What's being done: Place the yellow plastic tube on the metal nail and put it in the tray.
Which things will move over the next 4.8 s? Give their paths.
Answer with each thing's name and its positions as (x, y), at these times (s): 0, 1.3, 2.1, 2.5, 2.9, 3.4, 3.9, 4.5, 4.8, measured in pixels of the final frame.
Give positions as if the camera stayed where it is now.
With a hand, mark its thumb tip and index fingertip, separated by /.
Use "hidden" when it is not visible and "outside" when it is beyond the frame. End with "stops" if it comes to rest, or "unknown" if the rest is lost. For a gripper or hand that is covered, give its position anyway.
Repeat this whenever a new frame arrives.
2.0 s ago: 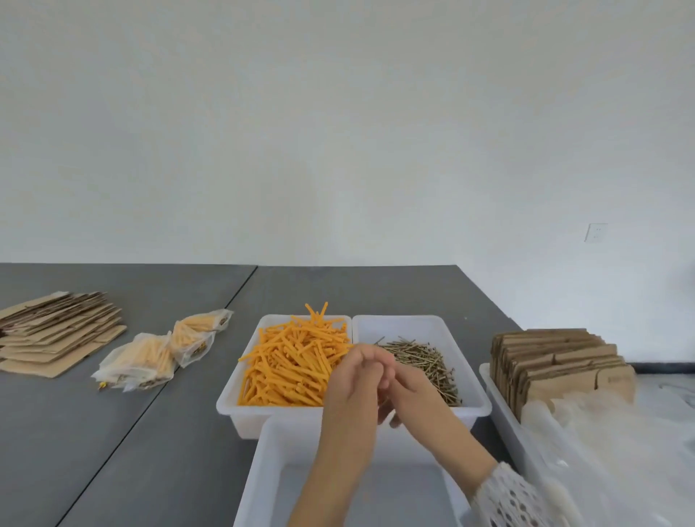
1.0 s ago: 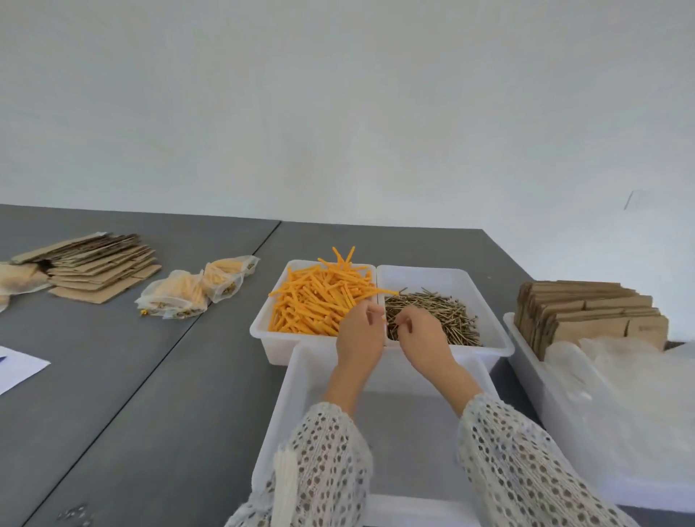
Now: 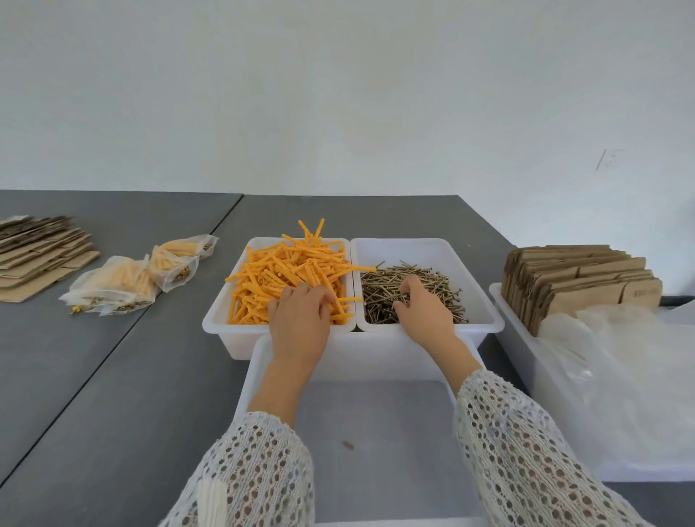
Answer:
yellow plastic tube: hidden hidden (347, 291) (352, 372) (349, 368) (346, 367) hidden hidden hidden
metal nail: hidden (421, 264) (433, 270) (401, 282) (377, 304) (370, 315) (418, 364) hidden hidden
left hand: (317, 300)/(330, 297) (327, 292)/(325, 297) (324, 260)/(339, 272) (379, 333)/(361, 348) (377, 331)/(354, 344) (375, 328)/(353, 343) (422, 367)/(401, 370) (429, 379)/(424, 384) (393, 381)/(411, 385)
right hand: (399, 300)/(402, 292) (433, 278)/(430, 269) (411, 274)/(403, 278) (392, 282)/(388, 283) (370, 299)/(376, 291) (365, 292)/(361, 311) (435, 264)/(407, 282) (421, 275)/(402, 286) (422, 273)/(403, 285)

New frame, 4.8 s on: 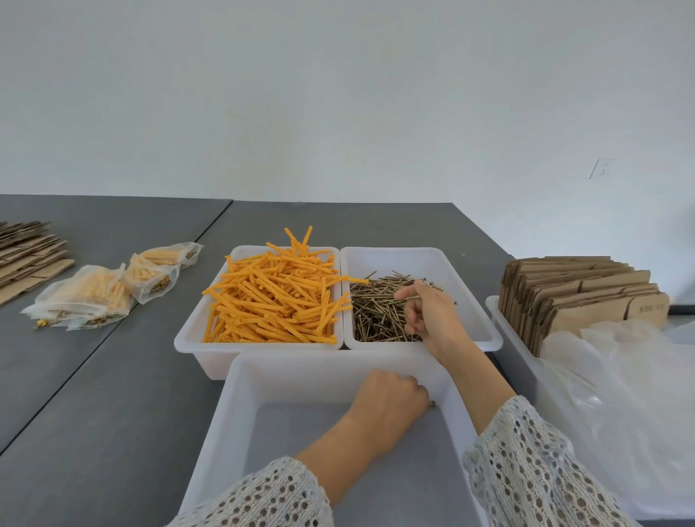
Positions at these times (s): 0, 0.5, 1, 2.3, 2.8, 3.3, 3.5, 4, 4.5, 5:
yellow plastic tube: hidden hidden hidden (362, 331) (371, 359) (364, 355) (362, 355) (361, 358) (363, 358) (357, 368)
metal nail: hidden hidden hidden hidden (401, 253) (390, 284) (385, 290) (376, 299) (374, 320) (383, 313)
left hand: (383, 403)/(403, 408) (395, 394)/(412, 402) (415, 331)/(401, 349) (366, 291)/(362, 310) (386, 321)/(372, 338) (390, 331)/(368, 340) (385, 327)/(366, 338) (383, 328)/(366, 339) (384, 325)/(369, 338) (379, 330)/(372, 332)
right hand: (415, 285)/(395, 299) (412, 287)/(392, 301) (401, 312)/(402, 312) (404, 299)/(405, 310) (395, 274)/(389, 278) (387, 289)/(379, 310) (380, 294)/(377, 311) (371, 298)/(370, 317) (367, 298)/(373, 318) (370, 321)/(370, 317)

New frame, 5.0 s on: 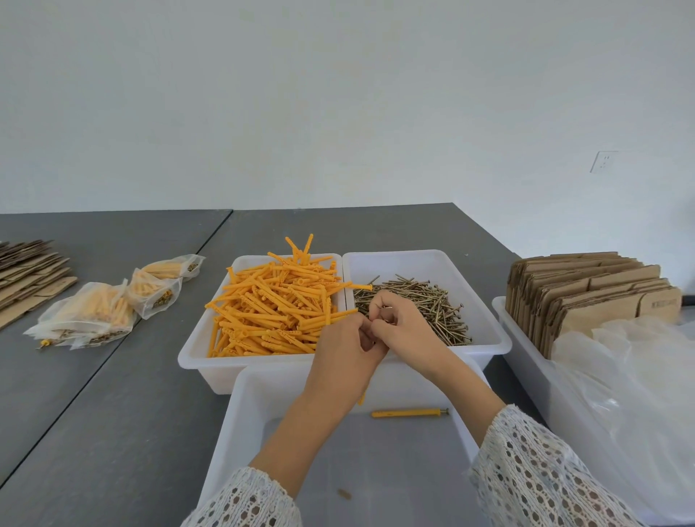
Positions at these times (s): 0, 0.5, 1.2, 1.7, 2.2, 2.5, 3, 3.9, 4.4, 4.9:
yellow plastic tube: (365, 386) (385, 338) (444, 426) (431, 423) (417, 420) (409, 419) stops
yellow plastic tube: hidden hidden hidden hidden hidden hidden hidden (349, 290) (367, 311) (369, 338)
metal nail: (388, 321) (398, 314) hidden hidden hidden hidden (447, 419) stops
left hand: (385, 337)/(378, 340) (392, 339)/(390, 338) (415, 416)/(427, 414) (409, 410)/(421, 410) (409, 412)/(422, 412) (438, 396)/(418, 399) (332, 313)/(329, 308) (350, 298)/(347, 309) (368, 311)/(351, 341) (377, 334)/(349, 354)
right hand: (376, 329)/(375, 324) (395, 284)/(387, 298) (417, 280)/(403, 289) (413, 282)/(402, 290) (406, 285)/(398, 290) (399, 291)/(393, 295) (407, 308)/(404, 310) (393, 328)/(392, 313) (401, 314)/(395, 315) (419, 294)/(432, 281)

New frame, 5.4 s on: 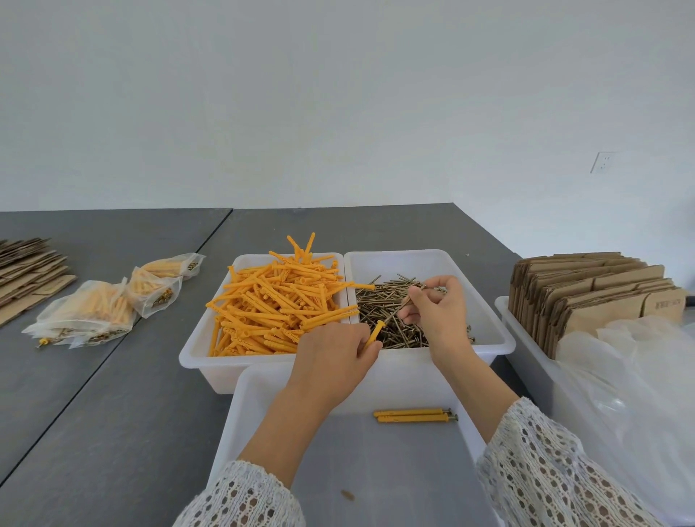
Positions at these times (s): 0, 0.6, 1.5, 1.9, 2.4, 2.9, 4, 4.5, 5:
yellow plastic tube: (371, 338) (380, 337) (443, 417) (443, 428) (444, 424) (444, 425) (415, 425) stops
metal nail: (407, 302) (401, 310) (453, 417) (458, 431) (456, 424) stops
left hand: (379, 334)/(353, 351) (389, 334)/(363, 353) (435, 423)/(426, 411) (445, 418)/(430, 403) (446, 414)/(428, 412) (440, 412)/(426, 405) (326, 310)/(324, 310) (311, 317)/(311, 314) (311, 291)/(317, 292)
right hand: (414, 286)/(424, 283) (427, 280)/(404, 305) (441, 300)/(429, 302) (440, 300)/(426, 303) (432, 302)/(417, 307) (429, 303)/(412, 309) (400, 327)/(399, 325) (416, 323)/(401, 323) (416, 292)/(410, 297)

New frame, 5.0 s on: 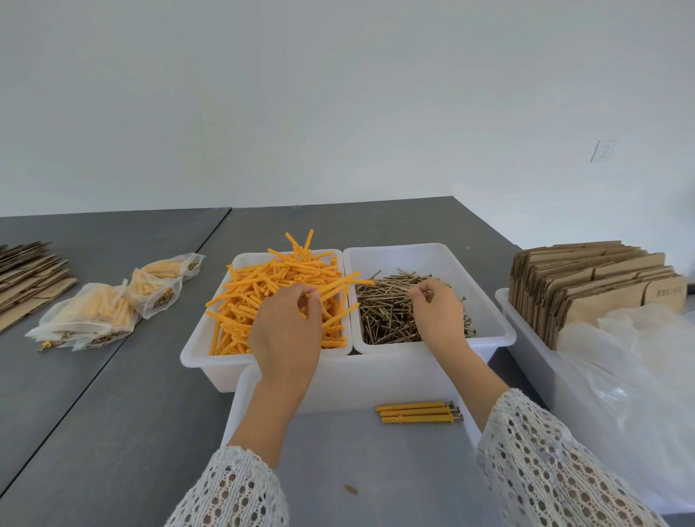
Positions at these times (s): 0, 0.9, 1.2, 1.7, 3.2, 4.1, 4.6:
yellow plastic tube: (329, 287) (379, 366) (371, 374) (370, 375) (461, 454) (443, 429) (442, 431)
metal nail: (418, 287) (419, 283) (400, 303) (393, 315) (473, 454) (461, 426) (464, 430)
left hand: (310, 288)/(315, 289) (379, 317)/(373, 340) (393, 335)/(372, 349) (392, 335)/(372, 349) (463, 448)/(442, 434) (429, 413)/(420, 412) (432, 416)/(422, 415)
right hand: (415, 286)/(410, 292) (437, 270)/(423, 290) (411, 278)/(418, 301) (410, 281)/(411, 306) (437, 271)/(418, 294) (429, 272)/(416, 294) (428, 275)/(416, 294)

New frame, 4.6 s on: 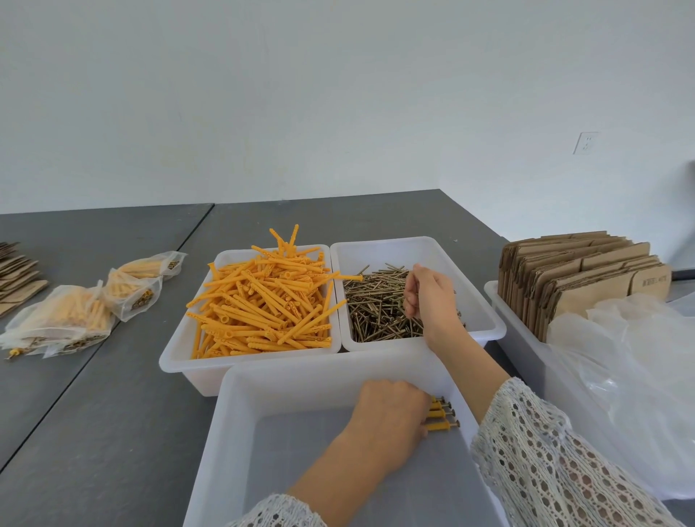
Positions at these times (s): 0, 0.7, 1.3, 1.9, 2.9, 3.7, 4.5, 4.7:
yellow plastic tube: (433, 427) (435, 424) (434, 424) (436, 423) (410, 425) stops
yellow plastic tube: hidden hidden hidden hidden hidden (302, 291) (353, 309) (356, 310)
left hand: (423, 413)/(413, 412) (428, 412)/(416, 407) (428, 412)/(413, 398) (442, 410)/(420, 393) (303, 316)/(304, 312) (310, 286)/(309, 291) (351, 311)/(346, 314) (354, 311)/(350, 316)
right hand: (417, 269)/(405, 289) (417, 269)/(405, 289) (416, 270)/(405, 290) (416, 269)/(405, 290) (385, 316)/(384, 316) (389, 317)/(384, 323) (452, 265)/(441, 263) (447, 264)/(434, 264)

